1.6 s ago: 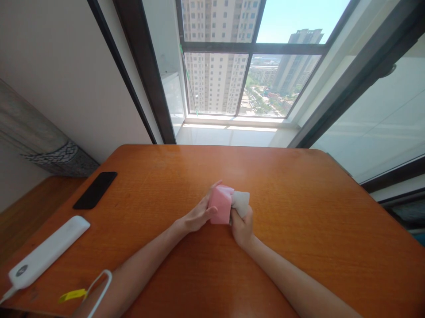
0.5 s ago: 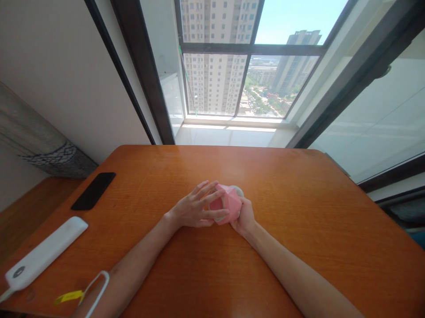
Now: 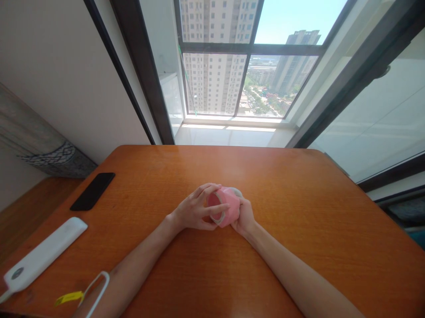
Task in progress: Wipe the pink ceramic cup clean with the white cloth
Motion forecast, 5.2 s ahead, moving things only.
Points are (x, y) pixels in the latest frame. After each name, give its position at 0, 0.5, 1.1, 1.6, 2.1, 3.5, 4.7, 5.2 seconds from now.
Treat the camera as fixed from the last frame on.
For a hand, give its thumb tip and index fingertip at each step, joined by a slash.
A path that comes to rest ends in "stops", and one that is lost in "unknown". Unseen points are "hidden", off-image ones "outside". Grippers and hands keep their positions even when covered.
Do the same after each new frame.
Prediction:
left hand: (215, 222)/(228, 210) (227, 225)/(224, 190) (230, 214)/(215, 188) (220, 229)/(226, 196) (226, 226)/(222, 191) (230, 221)/(218, 189) (227, 228)/(222, 190) (226, 218)/(216, 186)

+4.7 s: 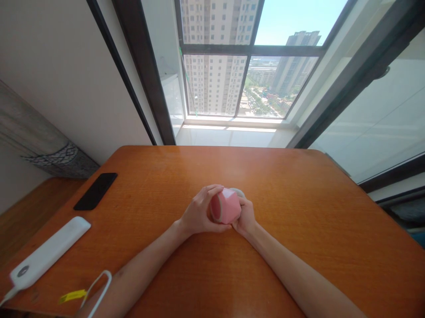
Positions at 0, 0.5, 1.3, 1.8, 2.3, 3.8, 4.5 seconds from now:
left hand: (229, 227)/(223, 189) (228, 217)/(217, 185) (230, 221)/(219, 186) (230, 230)/(221, 184) (231, 225)/(223, 188) (226, 217)/(218, 187) (231, 226)/(221, 187)

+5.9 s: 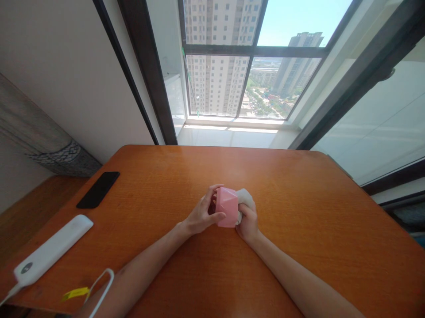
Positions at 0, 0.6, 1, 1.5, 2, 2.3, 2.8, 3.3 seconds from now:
left hand: (226, 217)/(223, 188) (229, 222)/(222, 190) (228, 225)/(224, 185) (232, 229)/(225, 187) (230, 232)/(221, 181) (233, 227)/(225, 187) (226, 227)/(223, 183) (233, 240)/(227, 184)
right hand: (234, 206)/(240, 211) (234, 204)/(235, 207) (236, 204)/(240, 207) (233, 202)/(234, 207) (234, 203)/(238, 207) (233, 201)/(233, 200) (234, 205)/(237, 210) (233, 201)/(230, 195)

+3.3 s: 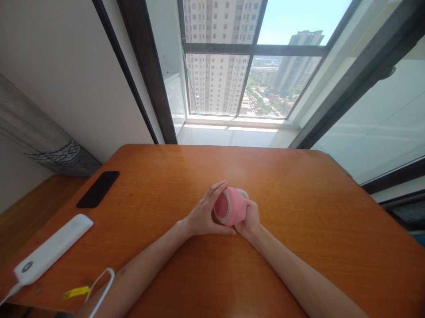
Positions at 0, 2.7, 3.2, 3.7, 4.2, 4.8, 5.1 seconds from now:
left hand: (233, 239)/(227, 184) (222, 227)/(233, 196) (227, 231)/(230, 192) (231, 231)/(224, 186) (234, 220)/(221, 186) (230, 211)/(220, 189) (230, 209)/(221, 191)

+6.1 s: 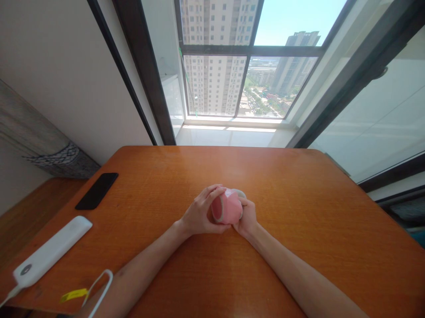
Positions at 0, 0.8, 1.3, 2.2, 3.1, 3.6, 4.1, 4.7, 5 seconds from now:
white cloth: (241, 195) (242, 196) (241, 196) (239, 196) (242, 199) (242, 201) (241, 194) (238, 203) (241, 200)
left hand: (227, 226)/(225, 190) (230, 236)/(220, 183) (229, 230)/(227, 194) (231, 234)/(224, 189) (228, 229)/(219, 185) (222, 222)/(220, 184) (229, 230)/(223, 185) (226, 226)/(216, 182) (227, 236)/(217, 182)

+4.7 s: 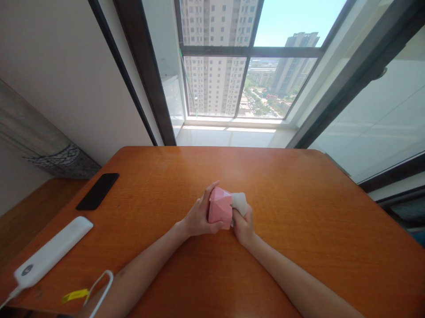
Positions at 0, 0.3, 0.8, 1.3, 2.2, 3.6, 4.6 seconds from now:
white cloth: (239, 203) (242, 200) (239, 194) (243, 200) (236, 219) (242, 210) (239, 209)
left hand: (227, 226)/(217, 182) (228, 236)/(218, 182) (231, 236)/(222, 185) (229, 235)/(219, 188) (202, 223)/(210, 180) (218, 239)/(216, 194) (218, 238)/(216, 183)
right hand: (228, 206)/(227, 210) (231, 204)/(232, 209) (231, 200)/(229, 197) (231, 205)/(228, 205) (221, 226)/(217, 212) (229, 216)/(223, 222) (229, 214)/(224, 220)

